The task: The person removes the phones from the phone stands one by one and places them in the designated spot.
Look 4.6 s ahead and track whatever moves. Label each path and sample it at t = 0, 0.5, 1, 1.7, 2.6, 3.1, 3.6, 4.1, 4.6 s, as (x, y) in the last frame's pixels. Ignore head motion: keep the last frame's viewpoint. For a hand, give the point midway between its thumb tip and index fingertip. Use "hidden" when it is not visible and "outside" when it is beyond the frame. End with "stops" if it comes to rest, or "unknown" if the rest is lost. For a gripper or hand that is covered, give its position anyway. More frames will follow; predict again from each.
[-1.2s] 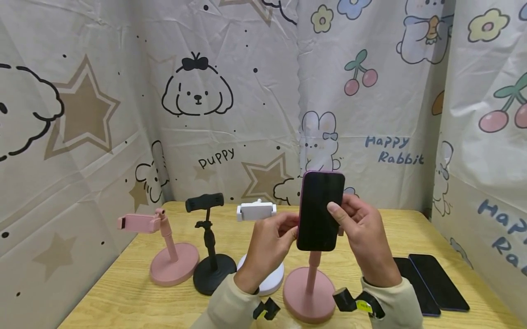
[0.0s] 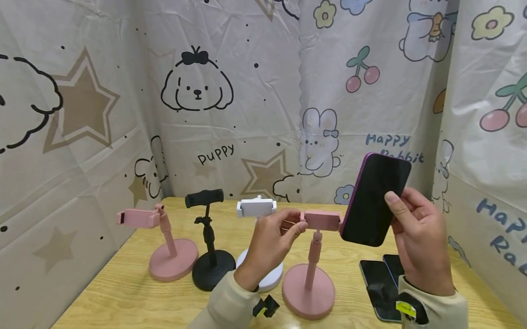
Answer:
black-screened phone with purple edge: (375, 199) (377, 203) (360, 223) (351, 247) (349, 263) (348, 278) (350, 281) stops
right hand: (375, 191) (376, 193) (355, 211) (344, 221) (339, 240) (338, 250) (331, 258) stops

